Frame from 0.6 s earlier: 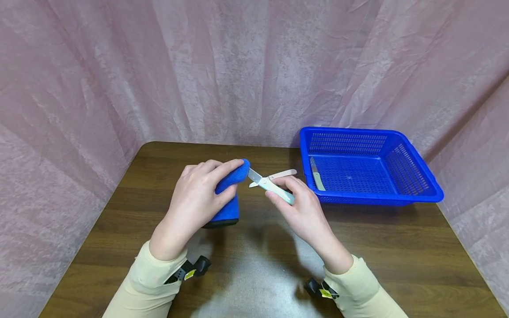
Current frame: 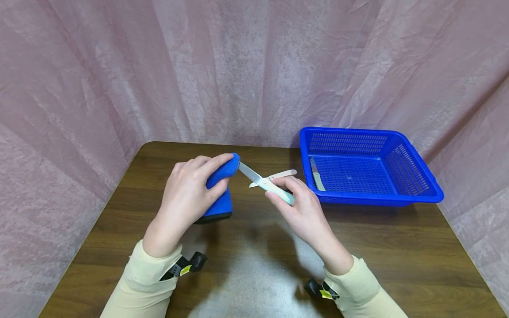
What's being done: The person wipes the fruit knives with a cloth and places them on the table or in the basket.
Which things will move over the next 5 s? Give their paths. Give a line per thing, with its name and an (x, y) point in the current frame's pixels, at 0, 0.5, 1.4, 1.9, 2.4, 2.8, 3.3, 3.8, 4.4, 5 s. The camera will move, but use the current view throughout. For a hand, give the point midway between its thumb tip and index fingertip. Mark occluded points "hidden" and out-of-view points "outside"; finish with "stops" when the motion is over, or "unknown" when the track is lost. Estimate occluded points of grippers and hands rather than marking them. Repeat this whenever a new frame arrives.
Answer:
blue folded cloth: (218, 188) (216, 186) (226, 192) (233, 201) (237, 208) (239, 213) (239, 217) stops
fruit knife with mint-green handle: (265, 183) (267, 180) (284, 178) (317, 174) (341, 162) (345, 159) (341, 167) (336, 178) stops
left hand: (227, 167) (223, 164) (236, 172) (243, 182) (249, 190) (250, 194) (250, 198) stops
right hand: (265, 189) (266, 186) (287, 182) (314, 180) (337, 169) (342, 166) (338, 176) (337, 184) (334, 188) (333, 177)

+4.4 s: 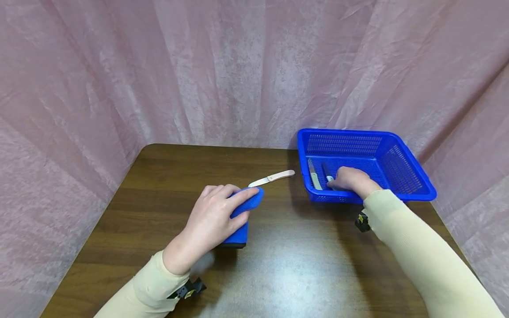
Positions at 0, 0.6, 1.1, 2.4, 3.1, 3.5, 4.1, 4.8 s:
right hand: (331, 187) (330, 176) (314, 156) (280, 169) (281, 177) (281, 176) (280, 182) (274, 177)

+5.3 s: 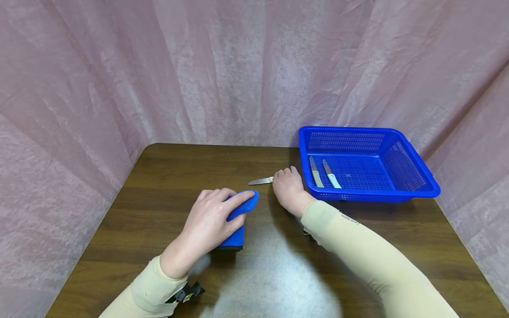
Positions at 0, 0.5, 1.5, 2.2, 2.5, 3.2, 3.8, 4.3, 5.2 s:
blue folded cloth: (235, 220) (235, 219) (236, 193) (241, 193) (240, 194) (240, 194) (239, 194) (241, 194) (243, 197)
left hand: (245, 202) (247, 201) (246, 171) (251, 173) (251, 174) (250, 173) (250, 173) (251, 174) (253, 177)

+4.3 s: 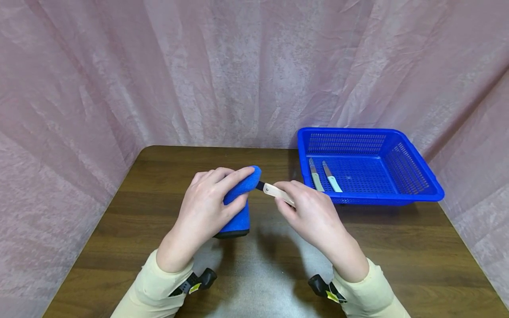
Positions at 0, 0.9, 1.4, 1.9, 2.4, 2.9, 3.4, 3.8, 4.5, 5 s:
left hand: (247, 180) (250, 183) (254, 188) (250, 185) (245, 180) (243, 179) (241, 178) (244, 180) (241, 178) (237, 175)

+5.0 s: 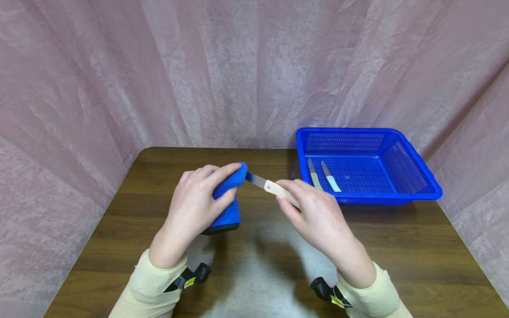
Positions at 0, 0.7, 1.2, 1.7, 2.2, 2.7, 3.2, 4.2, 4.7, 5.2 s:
blue folded cloth: (227, 198) (219, 193) (215, 192) (239, 205) (244, 210) (236, 203) (232, 199) stops
left hand: (235, 176) (227, 171) (223, 169) (249, 184) (254, 188) (247, 183) (240, 178) stops

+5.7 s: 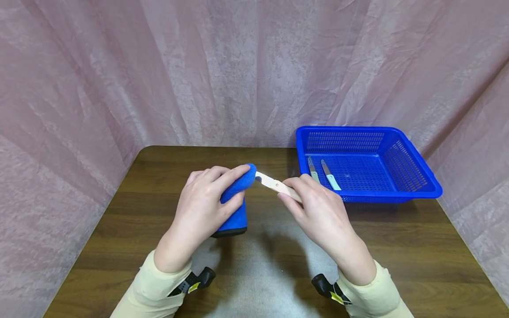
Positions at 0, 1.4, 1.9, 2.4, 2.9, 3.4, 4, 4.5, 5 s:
blue folded cloth: (234, 200) (238, 203) (234, 200) (233, 200) (232, 199) (231, 197) (231, 197) (228, 195) (224, 193)
left hand: (244, 179) (249, 182) (243, 178) (242, 178) (240, 177) (240, 176) (239, 176) (235, 173) (232, 171)

